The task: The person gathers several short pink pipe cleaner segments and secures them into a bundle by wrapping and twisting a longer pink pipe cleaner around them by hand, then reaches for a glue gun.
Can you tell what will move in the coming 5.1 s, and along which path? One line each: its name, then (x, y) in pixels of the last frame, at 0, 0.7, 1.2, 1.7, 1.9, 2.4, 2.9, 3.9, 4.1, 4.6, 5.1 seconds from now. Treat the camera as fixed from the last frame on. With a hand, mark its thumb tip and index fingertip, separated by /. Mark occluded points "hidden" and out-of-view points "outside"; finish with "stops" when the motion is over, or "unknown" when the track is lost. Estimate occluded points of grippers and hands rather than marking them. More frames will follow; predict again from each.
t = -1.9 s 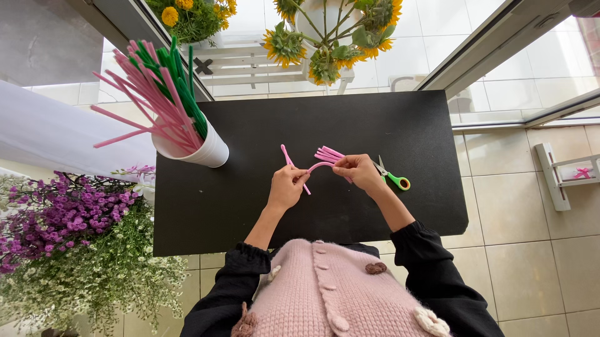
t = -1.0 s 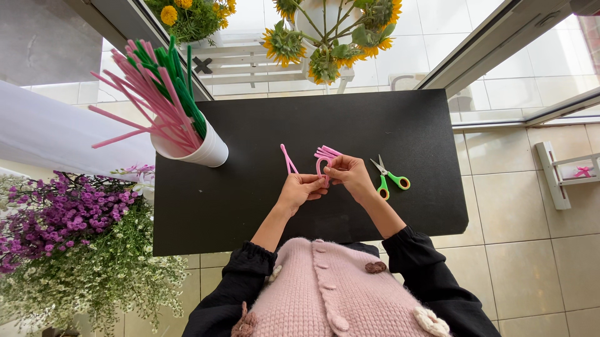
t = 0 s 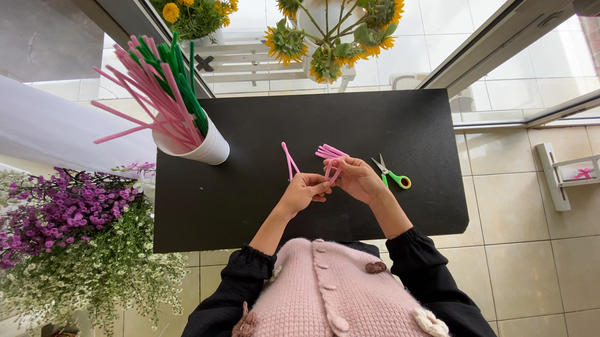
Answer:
left hand: (332, 184)/(334, 183) (339, 185)/(342, 183) (340, 184)/(344, 183) (344, 184)/(347, 182) (340, 182)/(344, 182) (339, 180)/(342, 180) (337, 175)/(339, 175) (331, 186)/(333, 183) (331, 189)/(334, 185) (326, 187)/(329, 184) (324, 183)/(327, 182)
right hand: (339, 160)/(336, 165) (346, 156)/(344, 154) (346, 154)/(345, 150) (349, 154)/(352, 152) (354, 152)/(339, 148) (341, 159)/(335, 164) (338, 163)/(330, 166) (338, 161)/(332, 164) (340, 159)/(336, 162) (330, 166)/(332, 161) (329, 170)/(329, 163)

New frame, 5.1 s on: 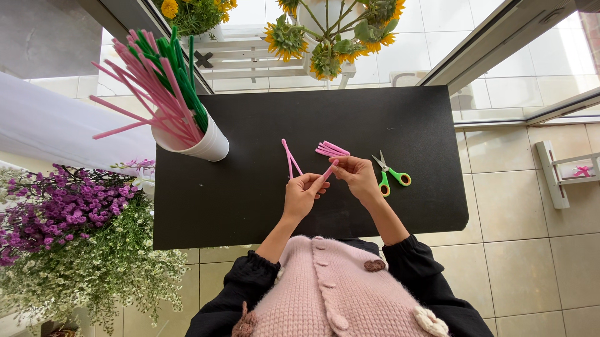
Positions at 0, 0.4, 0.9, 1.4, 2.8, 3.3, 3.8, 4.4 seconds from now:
short folded pink pipe cleaner: (329, 172) (330, 171) (332, 175) (327, 193) (335, 149) (338, 153) stops
left hand: (324, 179)/(327, 179) (328, 181)/(328, 180) (327, 184)/(327, 185) (326, 194)/(325, 195) (296, 180)/(292, 176) (286, 178)/(286, 176) (295, 182)/(287, 179) (297, 182)/(293, 183)
right hand: (330, 166)/(330, 159) (326, 174)/(325, 160) (327, 182)/(326, 171) (331, 194)/(329, 189) (334, 157)/(337, 148) (338, 158)/(342, 148) (305, 187)/(303, 176) (309, 185)/(307, 181)

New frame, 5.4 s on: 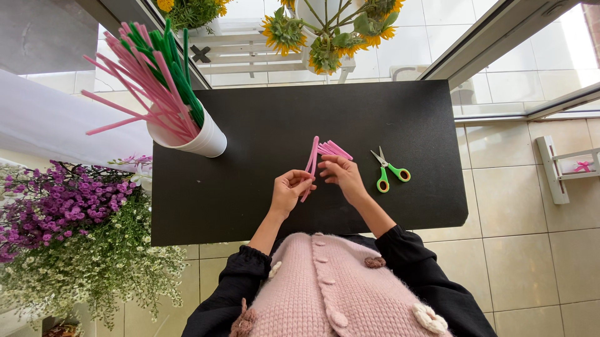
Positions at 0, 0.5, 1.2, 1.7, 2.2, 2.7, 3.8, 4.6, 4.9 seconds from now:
long pink pipe cleaner: (310, 168) (323, 177) (318, 188) (320, 186) (320, 187) (322, 188) (322, 191) (320, 190) (315, 184)
left hand: (312, 179)/(310, 174) (322, 193)/(318, 186) (319, 181)/(321, 187) (320, 185)/(320, 192) (320, 189)/(320, 195) (319, 188)/(321, 196) (318, 191)/(320, 198) (319, 189)/(316, 179) (316, 186)/(318, 195)
right hand: (325, 166)/(320, 159) (328, 158)/(331, 148) (321, 185)/(323, 172) (330, 180)/(329, 172) (331, 181)/(330, 172) (328, 179)/(329, 176) (330, 184)/(328, 182) (330, 182)/(328, 181) (335, 168)/(335, 165)

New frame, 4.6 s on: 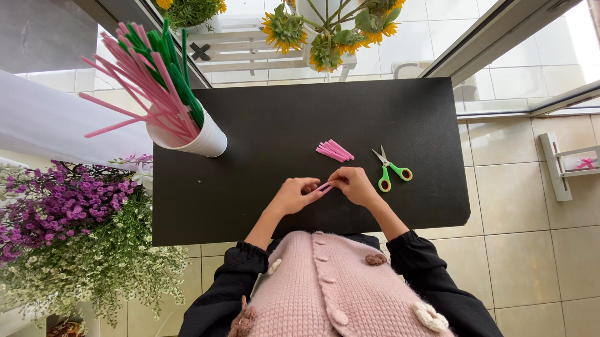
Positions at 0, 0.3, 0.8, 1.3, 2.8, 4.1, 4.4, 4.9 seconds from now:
long pink pipe cleaner: (322, 189) (316, 183) (304, 173) (304, 164) (326, 174) (318, 190) stops
left hand: (320, 188)/(317, 179) (317, 185)/(319, 194) (306, 176)/(311, 180) (318, 168)/(318, 167) (326, 173)/(332, 186) (328, 166)/(335, 171) (330, 167)/(335, 171) (337, 171)/(335, 167)
right hand: (331, 181)/(330, 180) (336, 167)/(336, 164) (339, 152)/(342, 149) (332, 161)/(335, 158) (326, 165)/(335, 160) (342, 148)/(348, 151) (342, 152)/(344, 153) (333, 160)/(340, 156)

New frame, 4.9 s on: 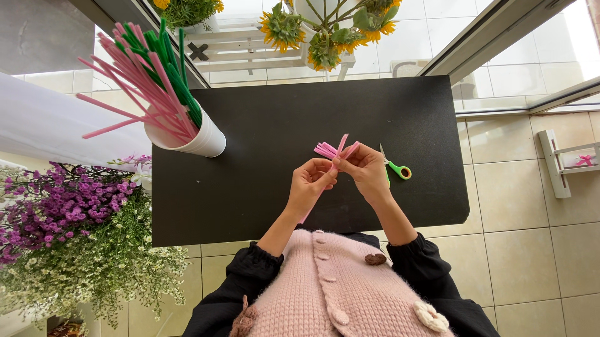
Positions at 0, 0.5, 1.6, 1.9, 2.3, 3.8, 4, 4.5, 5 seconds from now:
short folded pink pipe cleaner: (341, 152) (341, 152) (338, 149) (310, 143) (308, 144) (315, 138) (310, 138) (308, 138) (316, 142)
long pink pipe cleaner: (317, 188) (320, 182) (320, 174) (302, 184) (300, 190) (319, 191) (322, 188) (322, 186) (326, 191)
short folded pink pipe cleaner: (327, 149) (327, 149) (327, 149) (327, 149) (327, 150) (337, 150) (338, 150) (335, 173) (334, 158)
left hand: (336, 170)/(334, 166) (336, 166)/(335, 166) (331, 166)/(331, 166) (310, 163)/(312, 162) (308, 163)/(310, 162) (324, 156)/(328, 159) (322, 156)/(324, 156) (322, 157)/(321, 154) (328, 162)/(327, 156)
right hand: (332, 160)/(339, 155) (335, 155)/(336, 152) (334, 147)/(335, 146) (339, 144)/(341, 142) (334, 155)/(337, 152) (329, 156)/(335, 157) (337, 154)/(343, 153) (330, 189)/(334, 184) (324, 167)/(332, 166)

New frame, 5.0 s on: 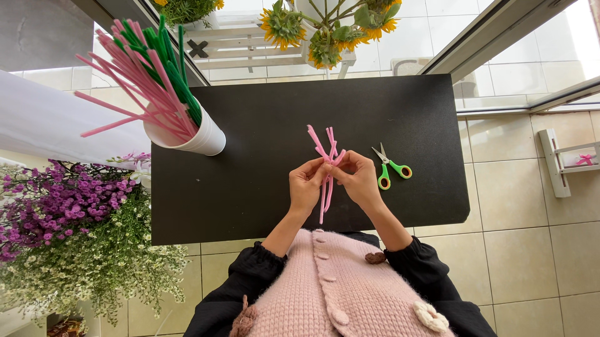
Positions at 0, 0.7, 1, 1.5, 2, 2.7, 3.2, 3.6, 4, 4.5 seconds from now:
short folded pink pipe cleaner: (317, 141) (329, 142) (323, 145) (337, 149) (339, 168) (287, 149) (304, 146) (307, 146) (300, 142) (303, 142)
long pink pipe cleaner: (326, 191) (332, 193) (328, 195) (320, 201) (320, 197) (302, 192) (314, 190) (317, 192) stops
short folded pink pipe cleaner: (336, 160) (348, 141) (344, 141) (348, 152) (344, 167) (293, 148) (311, 144) (315, 144) (307, 139) (311, 139)
short folded pink pipe cleaner: (319, 152) (319, 152) (319, 152) (319, 152) (319, 152) (322, 158) (320, 165) (328, 162) (331, 164) (325, 168)
left hand: (328, 162)/(327, 156) (342, 175)/(340, 167) (340, 178)/(339, 165) (334, 186)/(338, 174) (334, 192)/(335, 186) (302, 164)/(302, 163) (320, 163)/(319, 159) (325, 161)/(323, 159) (319, 158)/(319, 154) (323, 157)/(323, 153)
right hand: (324, 167)/(332, 166) (341, 145)/(345, 147) (334, 150)/(342, 143) (329, 170)/(331, 156) (326, 184)/(331, 177) (326, 163)/(326, 159) (318, 171)/(317, 164) (326, 170)/(327, 167) (329, 173)/(330, 164) (324, 177)/(326, 169)

